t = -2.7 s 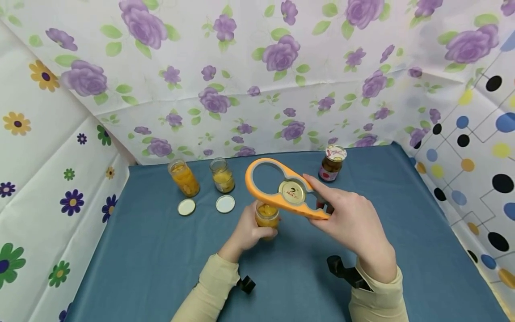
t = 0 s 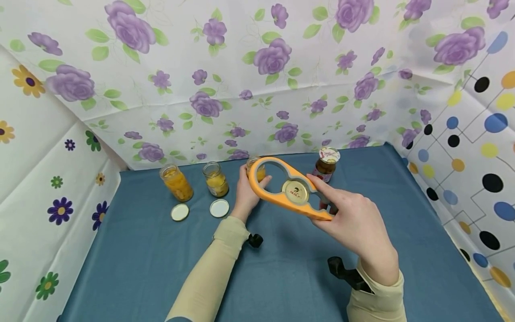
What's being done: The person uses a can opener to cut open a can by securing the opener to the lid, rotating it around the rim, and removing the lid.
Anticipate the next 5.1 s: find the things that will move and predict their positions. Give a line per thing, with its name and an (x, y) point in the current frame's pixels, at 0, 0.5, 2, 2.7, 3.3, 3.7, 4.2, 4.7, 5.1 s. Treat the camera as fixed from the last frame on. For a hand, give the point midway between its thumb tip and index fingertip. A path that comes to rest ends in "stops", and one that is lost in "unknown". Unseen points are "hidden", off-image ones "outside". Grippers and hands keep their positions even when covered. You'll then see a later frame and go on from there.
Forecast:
orange jar opener: (290, 190) (289, 190) (264, 206) (264, 214) (266, 219) (266, 221) (266, 225) (268, 226) (276, 218)
small gold lid: (296, 191) (296, 193) (270, 209) (270, 216) (273, 221) (274, 222) stops
left hand: (259, 168) (256, 172) (254, 197) (265, 203) (269, 207) (268, 208) (271, 213) stops
right hand: (306, 196) (305, 197) (283, 208) (281, 212) (285, 215) (286, 216) (287, 217) (287, 217) (295, 212)

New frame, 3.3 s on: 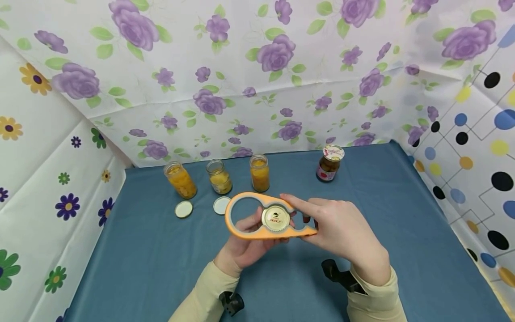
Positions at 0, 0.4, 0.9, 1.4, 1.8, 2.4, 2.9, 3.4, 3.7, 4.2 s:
orange jar opener: (269, 216) (269, 219) (269, 223) (270, 223) (278, 215) (288, 201) (299, 182) stops
small gold lid: (276, 218) (276, 220) (276, 223) (278, 224) (279, 221) (276, 211) (280, 211) (266, 209) (262, 205) (262, 203)
left hand: (272, 205) (271, 206) (274, 211) (277, 214) (277, 211) (274, 204) (278, 206) (268, 202) (263, 198) (266, 202)
right hand: (288, 213) (289, 213) (290, 214) (290, 214) (298, 210) (307, 200) (320, 186) stops

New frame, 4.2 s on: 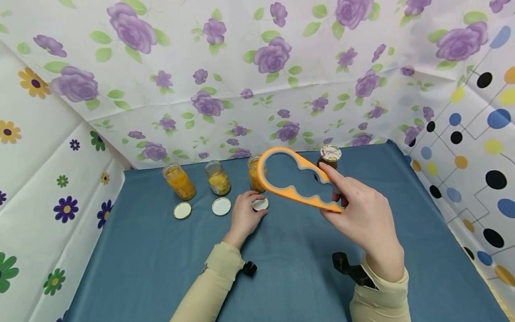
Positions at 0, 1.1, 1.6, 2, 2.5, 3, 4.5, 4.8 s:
orange jar opener: (298, 180) (291, 185) (294, 183) (319, 167) (343, 158) (355, 155) (358, 157) (355, 160)
white patterned lid: (331, 153) (331, 153) (331, 153) (331, 153) (331, 153) (331, 153) (329, 153) (326, 164)
left hand: (264, 203) (258, 203) (253, 196) (257, 189) (302, 172) (319, 165) (326, 162) (325, 171)
right hand: (319, 185) (310, 189) (313, 187) (332, 175) (355, 165) (367, 163) (370, 165) (366, 168)

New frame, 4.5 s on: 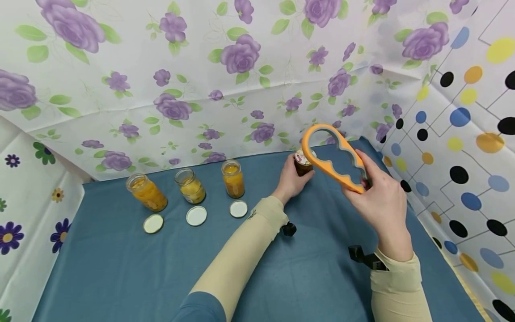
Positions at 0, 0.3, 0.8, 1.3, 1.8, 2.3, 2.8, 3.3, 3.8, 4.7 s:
orange jar opener: (333, 158) (330, 162) (287, 186) (251, 205) (248, 210) (254, 215) stops
dark jam jar with pink label: (303, 166) (301, 177) (278, 217) (237, 244) (241, 243) (245, 243) (249, 243) stops
white patterned lid: (304, 157) (301, 168) (279, 205) (244, 221) (248, 223) (255, 225) (258, 224) (257, 224) (257, 222) (258, 219)
left hand: (302, 162) (301, 172) (285, 203) (261, 212) (263, 216) (267, 220) (270, 221) (268, 227) stops
right hand: (344, 166) (341, 170) (303, 192) (270, 207) (263, 204) (269, 205) (268, 203) (267, 203) (264, 203) (270, 217)

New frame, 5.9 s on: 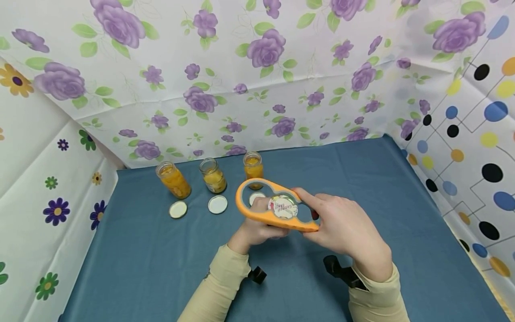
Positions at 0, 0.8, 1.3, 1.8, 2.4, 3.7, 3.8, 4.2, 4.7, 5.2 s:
orange jar opener: (275, 206) (278, 217) (289, 205) (309, 185) (322, 177) (315, 181) (315, 181) (313, 182) (299, 191) (290, 198)
dark jam jar with pink label: hidden hidden (288, 229) (291, 191) (296, 168) (292, 169) stops
white patterned lid: (283, 207) (285, 218) (296, 207) (317, 188) (330, 181) (322, 185) (322, 185) (321, 186) (307, 194) (297, 201)
left hand: (289, 220) (291, 228) (296, 228) (298, 193) (300, 169) (290, 170) (290, 173) (288, 185) (270, 191) (277, 194)
right hand: (293, 211) (296, 214) (307, 207) (325, 192) (337, 185) (332, 188) (331, 188) (330, 189) (316, 196) (309, 201)

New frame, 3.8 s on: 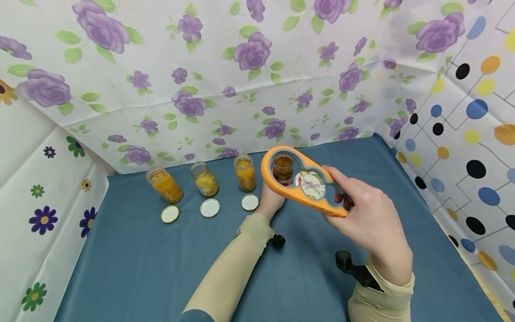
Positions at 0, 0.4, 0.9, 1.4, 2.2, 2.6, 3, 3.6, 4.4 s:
orange jar opener: (303, 182) (300, 183) (288, 192) (279, 199) (272, 210) (271, 215) (271, 219) (271, 220) (302, 187)
white patterned lid: (310, 185) (308, 186) (295, 195) (286, 202) (279, 212) (277, 217) (278, 221) (279, 221) (284, 211)
left hand: (281, 174) (279, 186) (259, 193) (265, 196) (272, 201) (271, 204) (272, 209) (274, 211) (287, 206)
right hand: (319, 188) (317, 189) (305, 197) (297, 202) (289, 210) (286, 214) (284, 218) (283, 217) (312, 194)

